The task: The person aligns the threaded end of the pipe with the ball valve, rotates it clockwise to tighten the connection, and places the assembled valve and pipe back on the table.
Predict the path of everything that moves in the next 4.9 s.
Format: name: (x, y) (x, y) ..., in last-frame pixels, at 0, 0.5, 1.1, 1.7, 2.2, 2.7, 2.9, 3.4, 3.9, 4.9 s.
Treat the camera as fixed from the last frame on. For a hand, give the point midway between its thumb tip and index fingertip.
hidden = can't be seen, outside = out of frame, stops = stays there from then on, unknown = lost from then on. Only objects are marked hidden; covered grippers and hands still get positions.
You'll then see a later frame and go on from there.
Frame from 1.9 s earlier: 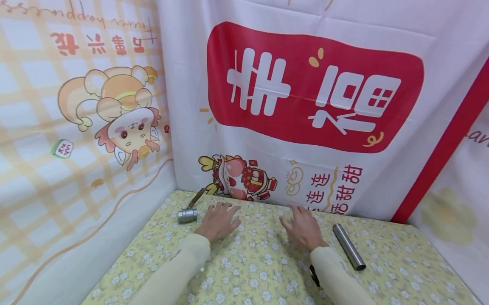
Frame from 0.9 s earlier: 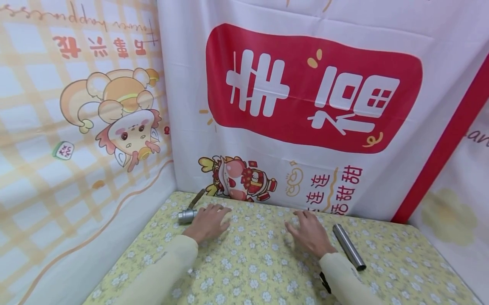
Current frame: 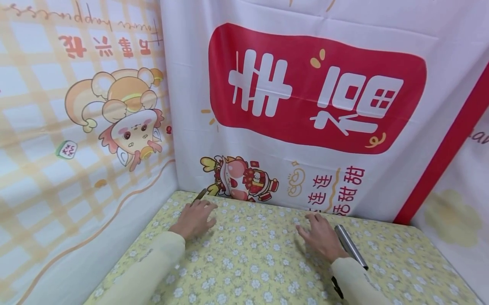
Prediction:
metal ball valve with brown lever handle: (200, 197) (200, 197) (200, 197) (200, 197) (200, 197) (200, 197) (200, 197) (193, 209) (194, 208) (190, 211)
threaded steel pipe: (352, 247) (352, 247) (352, 247) (352, 247) (352, 247) (352, 247) (352, 247) (345, 242) stops
left hand: (212, 212) (203, 211) (196, 211) (192, 212) stops
right hand: (297, 221) (302, 222) (310, 225) (322, 225) (331, 226) (339, 229) (342, 230) (343, 239) (343, 245) (340, 245)

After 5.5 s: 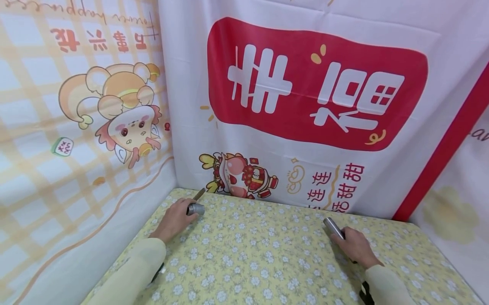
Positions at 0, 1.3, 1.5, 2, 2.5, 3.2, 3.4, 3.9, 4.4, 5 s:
metal ball valve with brown lever handle: (196, 208) (212, 211) (213, 213) (215, 214) (218, 216) (225, 220) (228, 221) (231, 223) (234, 224) (237, 224)
threaded steel pipe: (340, 238) (325, 233) (323, 232) (320, 233) (319, 232) stops
left hand: (194, 208) (212, 211) (213, 213) (216, 213) (219, 216) (226, 219) (227, 220) (230, 222) (232, 222) (236, 222)
right hand: (331, 237) (317, 234) (316, 233) (313, 233) (314, 233) (312, 236) (311, 235) (312, 234) stops

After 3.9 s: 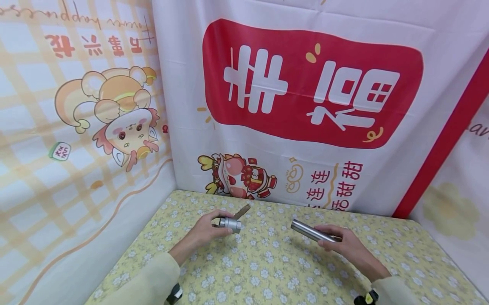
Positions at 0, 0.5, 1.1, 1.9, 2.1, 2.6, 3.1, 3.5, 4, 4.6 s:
metal ball valve with brown lever handle: (230, 224) (232, 225) (235, 225) (238, 227) (239, 228) (240, 225) (241, 226) (241, 229) (244, 231) (245, 232)
threaded steel pipe: (313, 233) (315, 234) (313, 234) (310, 236) (309, 237) (308, 237) (306, 239) (305, 240) stops
left hand: (229, 222) (231, 223) (234, 222) (237, 224) (237, 225) (238, 223) (239, 224) (239, 226) (242, 229) (244, 231)
right hand: (311, 233) (311, 231) (308, 231) (306, 233) (305, 233) (303, 233) (303, 236) stops

